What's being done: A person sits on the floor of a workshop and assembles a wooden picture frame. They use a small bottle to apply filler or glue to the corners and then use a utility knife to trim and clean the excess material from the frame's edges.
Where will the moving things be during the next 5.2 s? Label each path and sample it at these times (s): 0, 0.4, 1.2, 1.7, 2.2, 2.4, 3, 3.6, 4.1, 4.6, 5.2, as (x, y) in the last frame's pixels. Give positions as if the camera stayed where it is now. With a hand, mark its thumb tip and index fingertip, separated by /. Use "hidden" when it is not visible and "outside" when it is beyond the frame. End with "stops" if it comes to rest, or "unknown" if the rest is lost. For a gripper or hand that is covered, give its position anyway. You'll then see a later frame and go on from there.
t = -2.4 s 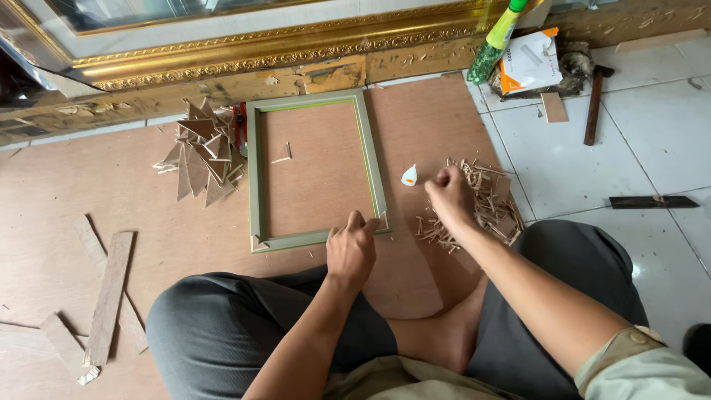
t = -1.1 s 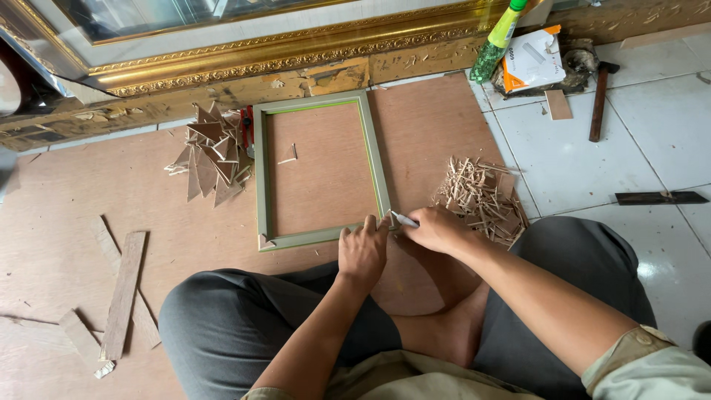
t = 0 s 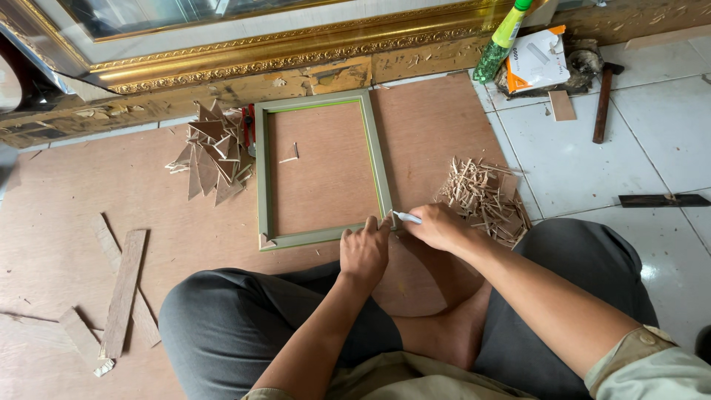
green wooden picture frame: (322, 169) (322, 169) (322, 169) (322, 169) (322, 169) (324, 168) (346, 167) (310, 152) (297, 151) (289, 152) (298, 181)
small white glue bottle: (410, 218) (411, 230) (401, 229) (411, 221) (434, 166) stops
left hand: (380, 246)/(390, 228) (374, 234)/(394, 232) (371, 233)/(389, 234) (372, 235)/(390, 232) (361, 246)/(347, 233) (360, 246)/(347, 234) (311, 191)/(305, 186) (238, 189)/(265, 204) (218, 198)/(247, 211) (217, 206)/(244, 214) (254, 243)/(294, 251)
right hand: (409, 230)/(417, 240) (408, 246)/(421, 252) (402, 245)/(412, 254) (406, 239)/(408, 239) (430, 179)/(432, 164) (456, 180)/(457, 154) (403, 215)/(405, 214) (424, 190)/(413, 189) (429, 151)/(423, 170) (475, 74)/(423, 133) (394, 183)/(383, 184)

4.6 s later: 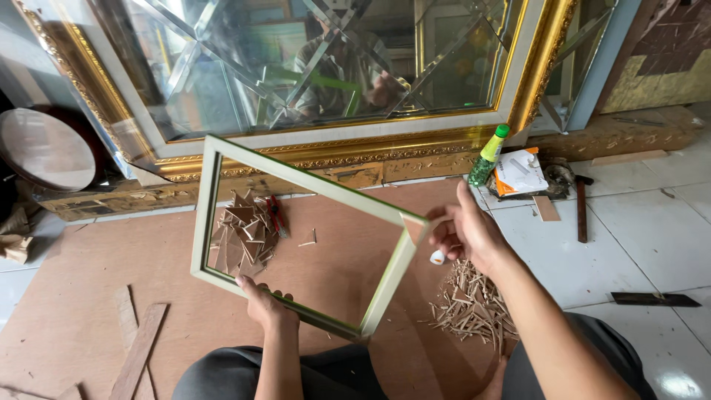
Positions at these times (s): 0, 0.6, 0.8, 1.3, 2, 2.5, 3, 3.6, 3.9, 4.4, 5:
green wooden picture frame: (309, 238) (314, 263) (320, 256) (323, 245) (323, 245) (320, 246) (365, 241) (336, 246) (329, 270) (325, 264) (329, 256)
triangular plywood corner piece: (309, 239) (309, 239) (309, 239) (309, 239) (309, 239) (309, 239) (309, 239) (309, 239) (309, 239) (309, 239) (331, 245)
left hand: (241, 283)/(263, 292) (267, 321)/(302, 333) (281, 297)/(297, 315) (349, 280)/(354, 284) (395, 302)/(393, 300) (372, 304)/(360, 292) (446, 270)/(417, 238) (369, 361)/(356, 337) (392, 359)/(369, 343) (381, 318)/(364, 317) (371, 335)/(362, 311)
right hand: (465, 187)/(426, 228) (401, 269)/(390, 271) (399, 261)/(398, 263) (452, 243)/(439, 258) (438, 272)/(465, 259) (363, 359)/(361, 356) (371, 288)/(349, 285) (377, 289)/(371, 281) (374, 284)/(384, 279) (340, 261)/(338, 252) (344, 245)/(335, 242)

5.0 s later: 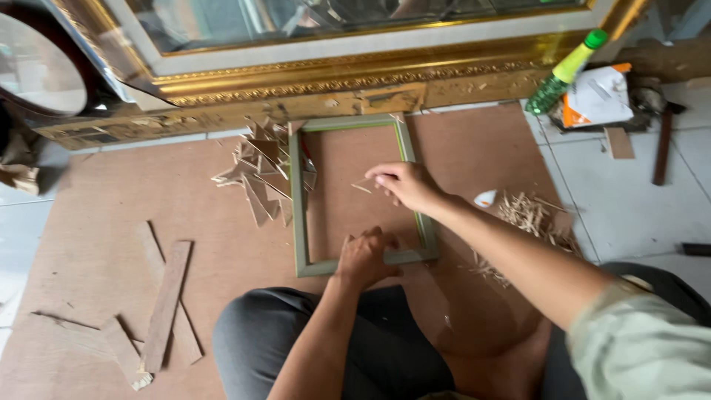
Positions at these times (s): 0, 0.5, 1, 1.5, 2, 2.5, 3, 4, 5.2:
small white glue bottle: (485, 199) (485, 199) (485, 199) (485, 199) (485, 199) (487, 201) (450, 248) (448, 247) (444, 266)
triangular plywood corner piece: (364, 183) (428, 249) (431, 255) (425, 254) (427, 252) (425, 252) stops
left hand: (405, 279)/(395, 253) (427, 265)/(421, 258) (433, 275)/(428, 263) (419, 269)/(424, 263) (426, 266)/(426, 256) (418, 255)/(422, 249) (424, 260)/(422, 255) (421, 260)/(421, 256) (423, 258)/(417, 243)
right hand: (380, 184)/(368, 180) (436, 245)/(426, 244) (433, 253)/(429, 246) (426, 251)/(429, 245) (508, 178)/(499, 187) (475, 212)/(478, 202) (441, 260)/(455, 271) (441, 260)/(449, 266) (434, 281)/(443, 284)

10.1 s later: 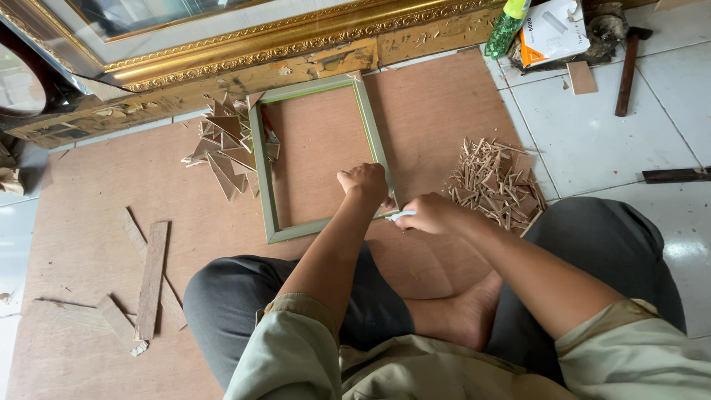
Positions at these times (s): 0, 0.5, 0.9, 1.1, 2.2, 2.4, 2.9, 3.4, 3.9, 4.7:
small white glue bottle: (403, 214) (426, 161) (427, 159) (427, 159) (427, 159) (427, 159) (387, 181) (381, 198) (380, 201) (393, 183)
left hand: (390, 216)/(376, 189) (374, 213)/(368, 208) (364, 232)/(360, 216) (361, 232)/(360, 218) (387, 226)/(386, 218) (385, 229)/(385, 218) (408, 251)/(387, 219) (407, 255)/(388, 221) (409, 252)/(388, 220) (412, 250)/(393, 215)
right hand: (396, 232)/(405, 235) (419, 170)/(418, 157) (407, 197)/(407, 177) (395, 218)/(384, 186) (473, 144)/(455, 157) (434, 171)/(459, 143) (396, 189)/(380, 179) (388, 199)/(380, 200) (383, 199)/(379, 203) (395, 179)/(392, 182)

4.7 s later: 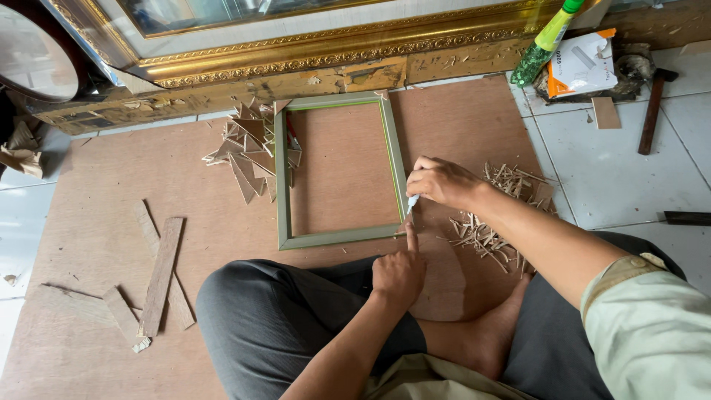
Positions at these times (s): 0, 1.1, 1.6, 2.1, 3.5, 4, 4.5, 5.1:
green wooden picture frame: (340, 169) (342, 173) (299, 169) (334, 163) (343, 158) stops
small white glue bottle: (413, 201) (473, 167) (473, 167) (473, 167) (473, 167) (473, 167) (473, 167) (477, 161)
triangular plywood corner piece: (408, 226) (411, 228) (384, 97) (402, 109) (411, 101) stops
left hand: (426, 270)/(409, 232) (303, 199)/(288, 209) (320, 218)/(327, 224) (380, 206)/(380, 225) (402, 189)/(399, 186) (419, 211)/(418, 207) stops
right hand: (415, 198)/(411, 200) (495, 174)/(509, 161) (418, 180)/(395, 193) (417, 193)/(423, 188) (438, 198)/(441, 198) (428, 205)/(431, 195) (428, 201)/(429, 193) (470, 172)/(473, 165)

